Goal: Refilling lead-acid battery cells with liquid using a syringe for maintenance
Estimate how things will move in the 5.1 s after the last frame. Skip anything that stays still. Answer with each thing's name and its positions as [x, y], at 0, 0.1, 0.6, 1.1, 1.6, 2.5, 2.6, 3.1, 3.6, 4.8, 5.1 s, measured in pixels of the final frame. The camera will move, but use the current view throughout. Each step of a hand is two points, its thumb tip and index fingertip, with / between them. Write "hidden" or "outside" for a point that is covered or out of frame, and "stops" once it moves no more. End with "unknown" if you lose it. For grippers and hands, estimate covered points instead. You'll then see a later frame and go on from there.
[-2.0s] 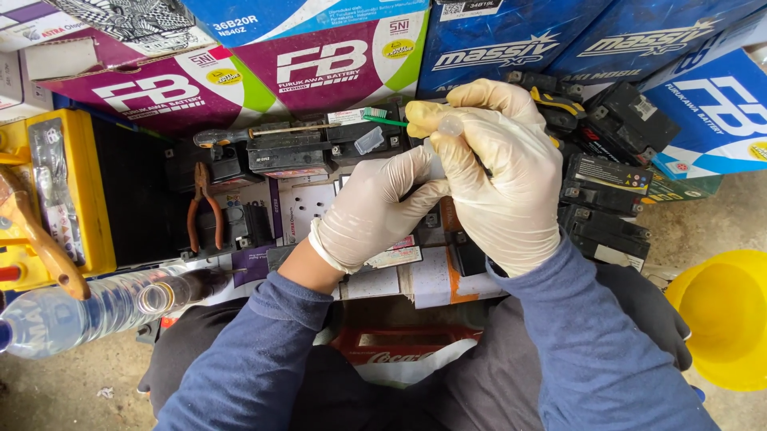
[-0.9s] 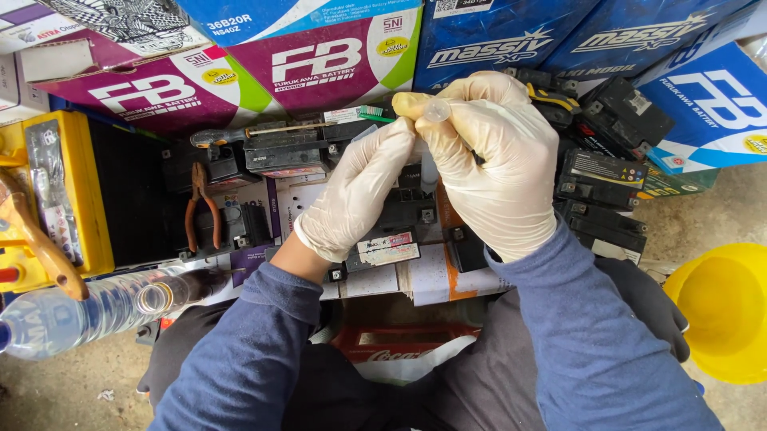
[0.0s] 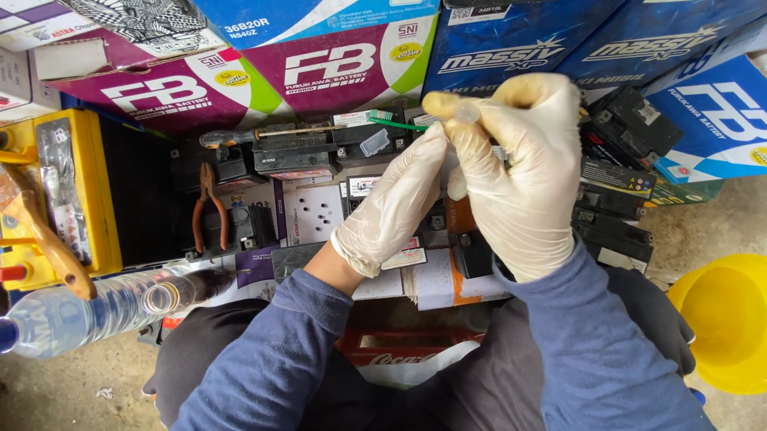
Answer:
large clear plastic syringe with green needle hub: [454, 139] [456, 144] [474, 134] [490, 141] [393, 355] outside [156, 428] [157, 388] [164, 370] [221, 284] [406, 168]
left hand: [441, 143]/[474, 133] [434, 151]/[455, 116] [444, 158]/[472, 142] [457, 164]/[493, 154] [372, 322]/[419, 302] [144, 402]/[185, 339] [147, 387]/[186, 335] [151, 361]/[184, 322] [150, 363]/[180, 327] [270, 337]/[277, 312] [338, 274]/[319, 219]
right hand: [459, 117]/[454, 80] [458, 119]/[447, 97] [496, 69]/[479, 42] [513, 152]/[505, 62] outside/[359, 224] outside outside/[119, 430] outside/[137, 382] outside/[166, 372] [206, 316]/[240, 209] [410, 166]/[443, 81]

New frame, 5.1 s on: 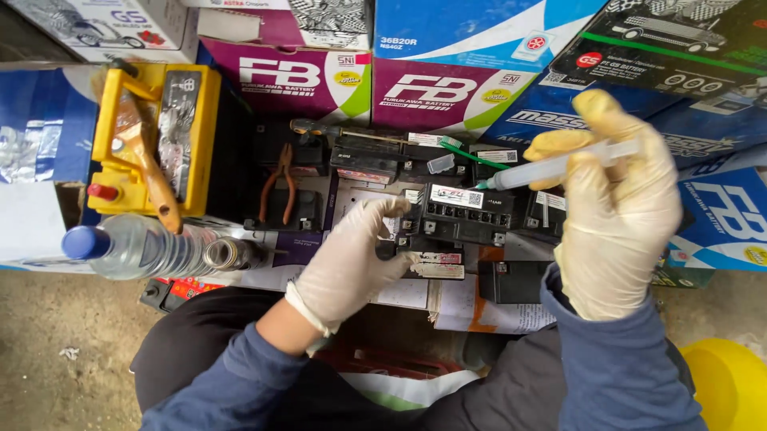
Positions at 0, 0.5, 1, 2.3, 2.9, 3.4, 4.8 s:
large clear plastic syringe with green needle hub: [554, 165] [508, 175] [492, 175] [446, 170] [453, 153] [456, 146] [474, 148]
left hand: [410, 259]/[410, 206] [416, 239]/[413, 167] [410, 226]/[407, 161] [425, 168]/[439, 142] [457, 181]/[469, 165] [458, 176]/[471, 152] [472, 172]/[473, 178]
right hand: [581, 158]/[595, 109] [514, 169]/[517, 134] [487, 171]/[489, 138] [432, 178]/[439, 153] [457, 147]/[443, 132] [457, 131]/[445, 117] [484, 134]/[472, 132]

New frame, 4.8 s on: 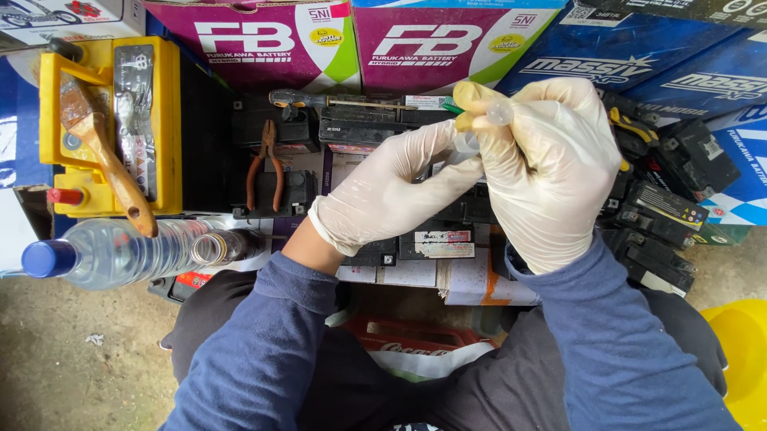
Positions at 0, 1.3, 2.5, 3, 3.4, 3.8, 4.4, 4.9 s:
large clear plastic syringe with green needle hub: [477, 132] [518, 150] [639, 186] [277, 317] [226, 341] [212, 338] [242, 310] [229, 300]
left hand: [476, 162]/[478, 167] [486, 153]/[488, 190] [404, 261]/[433, 240] [231, 280]/[284, 269] [208, 292]/[254, 286] [191, 293]/[231, 296] [216, 277]/[244, 278] [208, 271]/[234, 271]
right hand: [489, 119]/[474, 110] [552, 126]/[527, 119] [738, 223]/[716, 137] [292, 425]/[281, 277] outside/[207, 319] outside/[205, 311] [267, 400]/[237, 287] [227, 364]/[234, 284]

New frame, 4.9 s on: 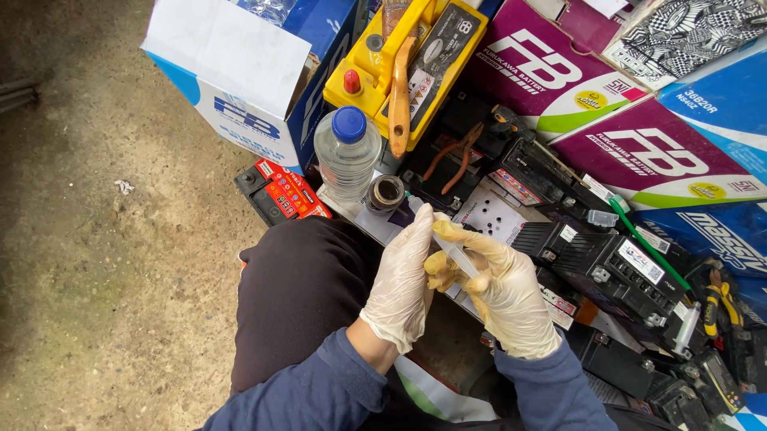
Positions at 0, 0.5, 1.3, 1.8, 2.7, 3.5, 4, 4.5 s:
large clear plastic syringe with green needle hub: [446, 243] [434, 237] outside outside [739, 265] [718, 260] [721, 258] [744, 250]
left hand: [434, 210]/[448, 223] [431, 214]/[448, 230] [664, 268]/[658, 303] [739, 194]/[734, 216] [712, 268]/[746, 235] [696, 276]/[693, 262] [708, 280]/[721, 259] [718, 267]/[727, 259]
right hand: [475, 297]/[440, 232] [463, 255]/[444, 230] outside outside [727, 269]/[752, 230] [746, 268]/[733, 241] [737, 264]/[730, 250] outside/[754, 220]

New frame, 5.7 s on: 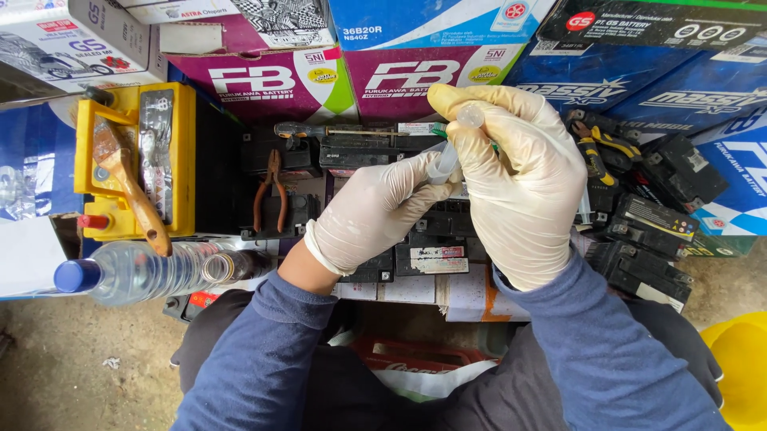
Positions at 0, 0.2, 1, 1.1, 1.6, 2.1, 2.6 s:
large clear plastic syringe with green needle hub: [451, 153] [457, 149] [591, 152] [590, 161] [362, 268] [292, 319] [263, 319]
left hand: [445, 191]/[462, 159] [446, 194]/[464, 173] [426, 230]/[430, 200] [411, 250]/[428, 240] [312, 244]/[344, 233] [266, 293]/[302, 304] [241, 295]/[270, 292]
right hand: [458, 118]/[454, 104] [471, 114]/[463, 98] [663, 128]/[666, 101] [661, 160]/[668, 136] [381, 345]/[359, 248] [337, 390]/[283, 292] [283, 383]/[242, 305]

